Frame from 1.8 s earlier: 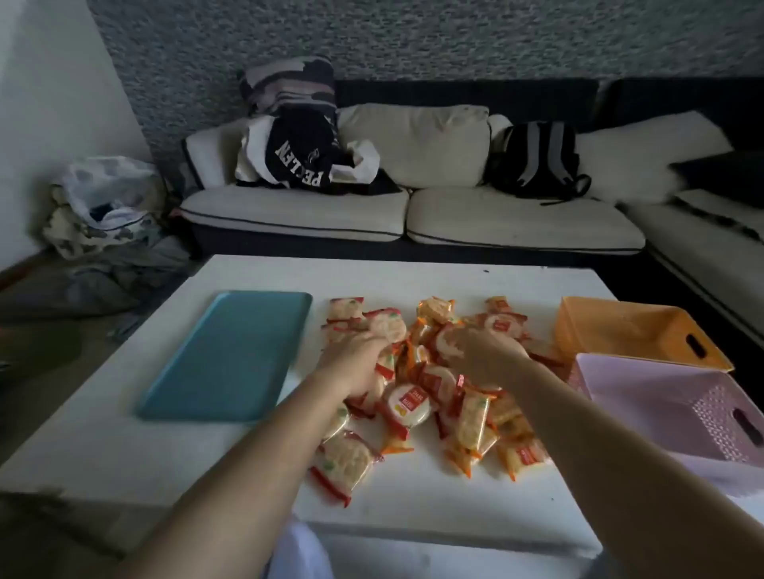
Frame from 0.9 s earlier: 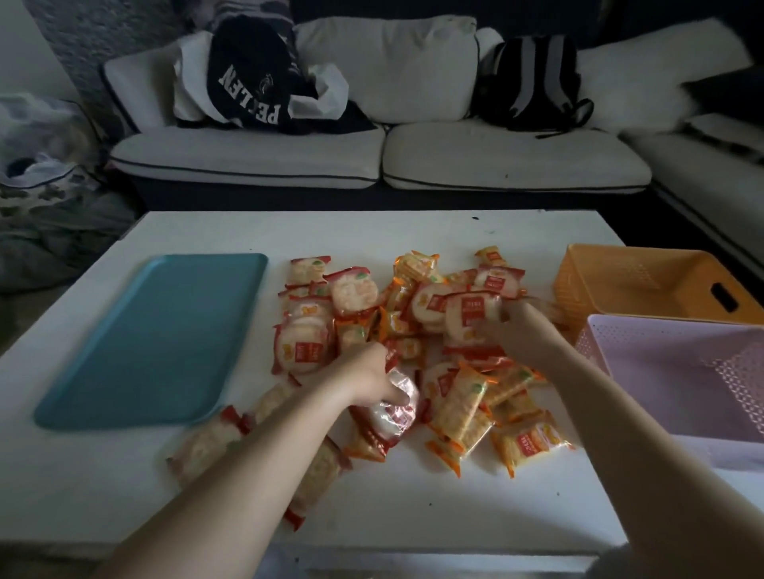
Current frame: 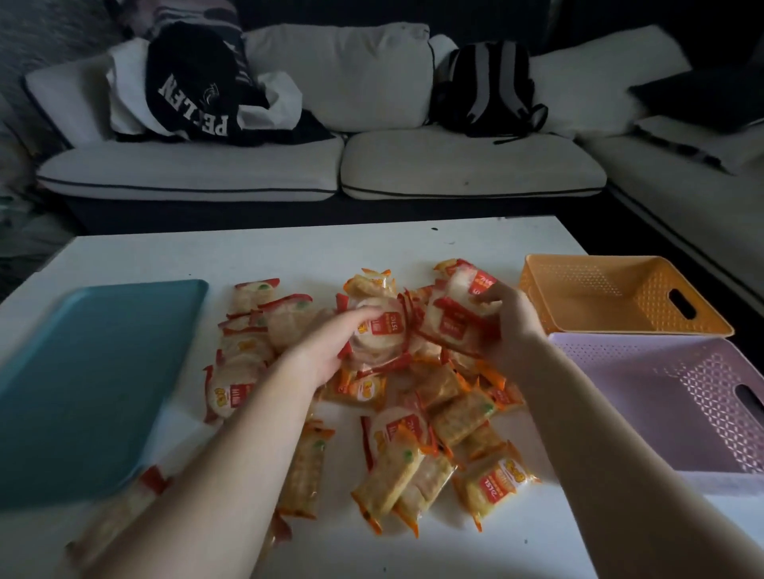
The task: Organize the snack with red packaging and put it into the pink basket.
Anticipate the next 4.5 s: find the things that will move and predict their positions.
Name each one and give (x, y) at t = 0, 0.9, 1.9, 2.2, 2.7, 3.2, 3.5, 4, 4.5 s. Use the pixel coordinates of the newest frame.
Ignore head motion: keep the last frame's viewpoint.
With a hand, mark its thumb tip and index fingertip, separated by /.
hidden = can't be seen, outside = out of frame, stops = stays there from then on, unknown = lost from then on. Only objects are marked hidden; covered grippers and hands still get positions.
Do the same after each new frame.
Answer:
red-wrapped round rice cracker: (380, 334) (394, 351) (560, 445) (537, 430) (518, 363) (513, 362) (506, 378) (509, 400) (507, 401)
red-wrapped round rice cracker: (454, 325) (457, 361) (594, 464) (594, 464) (594, 464) (562, 460) (560, 423) (545, 423) (546, 424)
red-wrapped round rice cracker: (472, 288) (454, 307) hidden hidden (618, 438) (618, 438) (618, 438) (618, 438) (577, 431)
left hand: (389, 312)/(384, 317) (401, 332)/(403, 329) (544, 410)/(551, 406) (517, 414)/(525, 401) (525, 364)/(521, 351) (521, 373)/(499, 351) (531, 393)/(501, 384) (532, 412)/(529, 388) (527, 410)/(527, 392)
right hand: (473, 302)/(468, 299) (456, 313)/(441, 319) (632, 413)/(605, 413) (567, 461)/(542, 393) (557, 369)/(549, 356) (559, 457)/(533, 415) (574, 394)/(559, 381) (552, 389)/(542, 372) (568, 451)/(545, 385)

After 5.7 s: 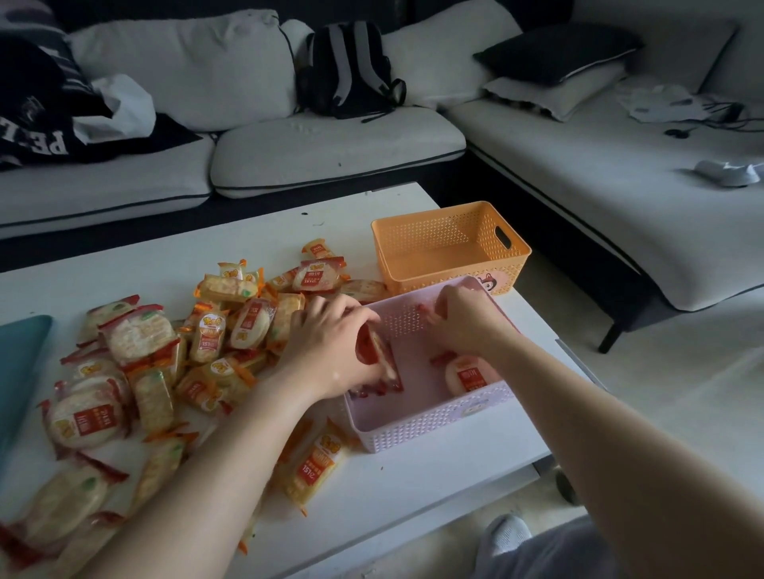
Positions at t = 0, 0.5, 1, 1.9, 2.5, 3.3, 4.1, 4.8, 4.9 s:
red-wrapped round rice cracker: (434, 313) (394, 332) (395, 355) (386, 344) (387, 350) (392, 341) stops
red-wrapped round rice cracker: (470, 376) (470, 376) (467, 372) (411, 344) (402, 352) (407, 335) stops
red-wrapped round rice cracker: (252, 324) (252, 324) (252, 324) (252, 324) (252, 324) (252, 324) (235, 320) outside outside
red-wrapped round rice cracker: (140, 335) (140, 335) (140, 335) (140, 335) (140, 335) (140, 335) (128, 330) outside outside
left hand: (388, 360)/(381, 314) (389, 359)/(384, 297) (412, 361)/(394, 336) (394, 356)/(386, 308) (388, 356)/(354, 317) (350, 346)/(334, 313) (152, 329)/(100, 318) outside/(5, 395) outside
right hand: (429, 312)/(446, 328) (402, 344)/(409, 323) (448, 390)/(458, 365) (399, 354)/(411, 347) (408, 366)/(417, 353) (425, 345)/(425, 319) (248, 320)/(244, 296) (15, 400)/(43, 365) outside/(22, 409)

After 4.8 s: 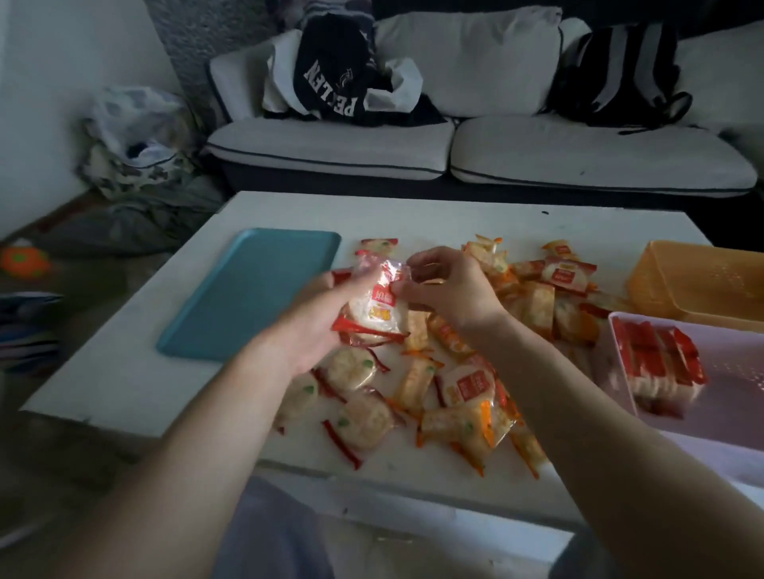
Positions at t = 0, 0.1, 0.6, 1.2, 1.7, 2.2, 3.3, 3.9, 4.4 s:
red-wrapped round rice cracker: (380, 298) (335, 315) (290, 378) (263, 360) (319, 307) (352, 318) (360, 262) outside (708, 361)
red-wrapped round rice cracker: (356, 325) (320, 354) (281, 368) (238, 383) (297, 326) (340, 340) (355, 299) hidden hidden
red-wrapped round rice cracker: (297, 396) (297, 396) (277, 414) (246, 394) (306, 336) (351, 350) (364, 306) hidden hidden
red-wrapped round rice cracker: (363, 423) (363, 423) (351, 425) (339, 373) (350, 383) (393, 277) (421, 244) outside outside
red-wrapped round rice cracker: (349, 368) (349, 368) (349, 368) (346, 358) (345, 371) (399, 288) (427, 261) outside hidden
red-wrapped round rice cracker: (367, 316) (367, 316) (367, 316) (367, 316) (367, 316) (385, 324) (403, 303) (745, 419) hidden
left hand: (386, 282)/(385, 282) (349, 326)/(337, 308) (295, 405)/(288, 390) (267, 371)/(261, 336) (325, 311)/(330, 302) (360, 326)/(364, 307) (369, 267)/(376, 251) outside/(755, 347) (713, 347)/(730, 345)
right hand: (395, 287)/(408, 270) (369, 294)/(379, 295) (348, 434)/(367, 378) (329, 367)/(359, 344) (343, 384)/(362, 364) (371, 267)/(393, 268) (415, 233)/(420, 233) outside outside

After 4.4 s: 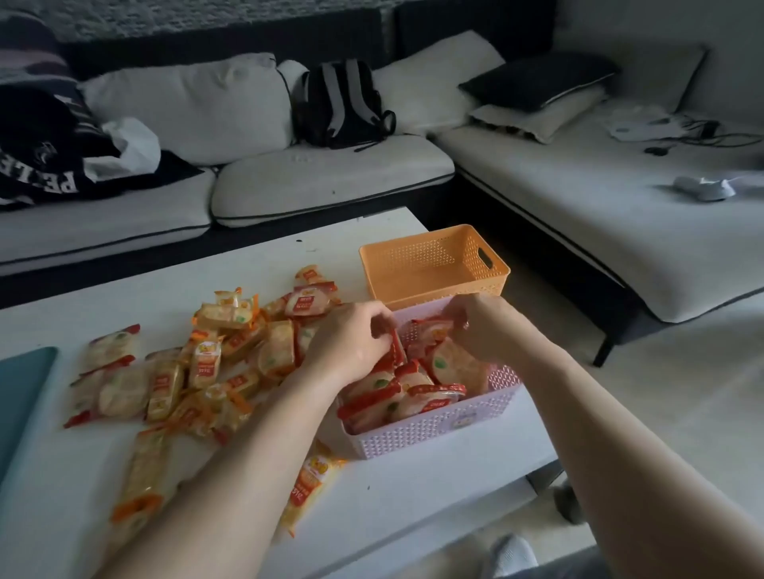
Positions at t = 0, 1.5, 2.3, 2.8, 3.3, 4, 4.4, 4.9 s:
left hand: (390, 333)/(399, 326) (377, 319)/(387, 328) (422, 347)/(432, 343) (428, 319)/(439, 309) (452, 323)/(449, 287) (431, 333)/(413, 314) (443, 362)/(438, 320) (450, 348)/(435, 330)
right hand: (459, 324)/(444, 317) (445, 354)/(417, 346) (462, 361)/(462, 367) (460, 302)/(463, 299) (453, 313)/(442, 305) (452, 362)/(455, 351) (458, 353)/(457, 345) (481, 323)/(455, 319)

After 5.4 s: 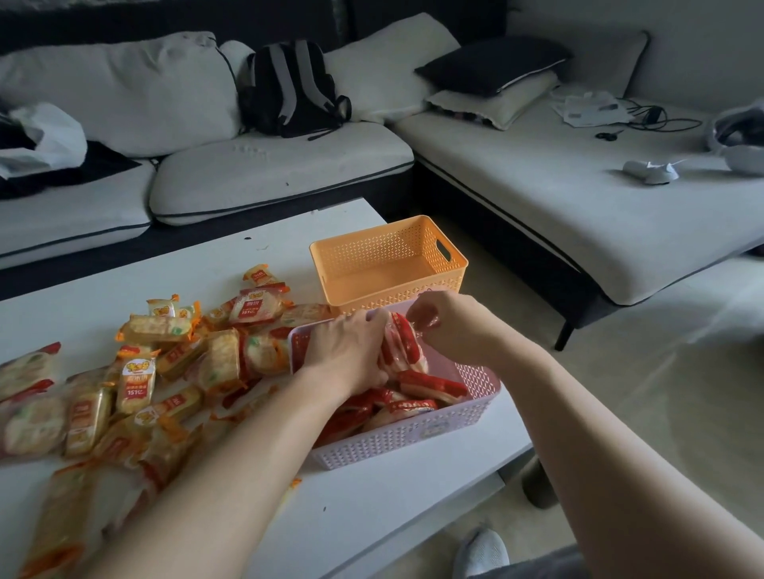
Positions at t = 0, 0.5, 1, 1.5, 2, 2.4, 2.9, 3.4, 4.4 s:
left hand: (390, 373)/(385, 314) (384, 337)/(393, 326) (427, 324)/(416, 302) (410, 382)/(410, 360) (413, 290)/(399, 307) (426, 309)/(421, 326) (328, 398)/(341, 379) (284, 347)/(279, 341) (280, 366)/(325, 388)
right hand: (432, 326)/(411, 321) (446, 342)/(430, 345) (441, 295)/(436, 288) (414, 325)/(424, 346) (483, 268)/(467, 275) (464, 293)/(443, 290) (369, 390)/(354, 390) (367, 355)/(356, 374) (381, 361)/(360, 373)

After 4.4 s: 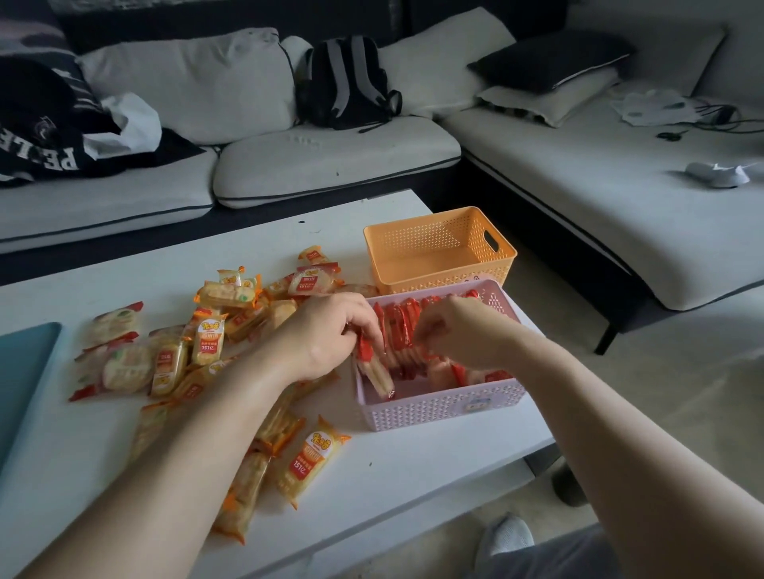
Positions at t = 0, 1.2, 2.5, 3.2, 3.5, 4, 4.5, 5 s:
red-wrapped round rice cracker: (319, 324) (319, 324) (319, 324) (319, 324) (319, 324) (319, 324) (319, 324) (318, 296)
left hand: (343, 330)/(383, 351) (371, 364)/(378, 371) (418, 341)/(435, 353) (414, 371)/(406, 345) (416, 364)/(405, 331) (309, 372)/(307, 373) (248, 332)/(264, 327) (302, 329)/(306, 321)
right hand: (431, 335)/(411, 345) (409, 339)/(422, 339) (478, 354)/(481, 352) (436, 364)/(413, 359) (434, 363)/(412, 368) (330, 332)/(328, 352) (332, 301)/(330, 290) (349, 323)/(351, 293)

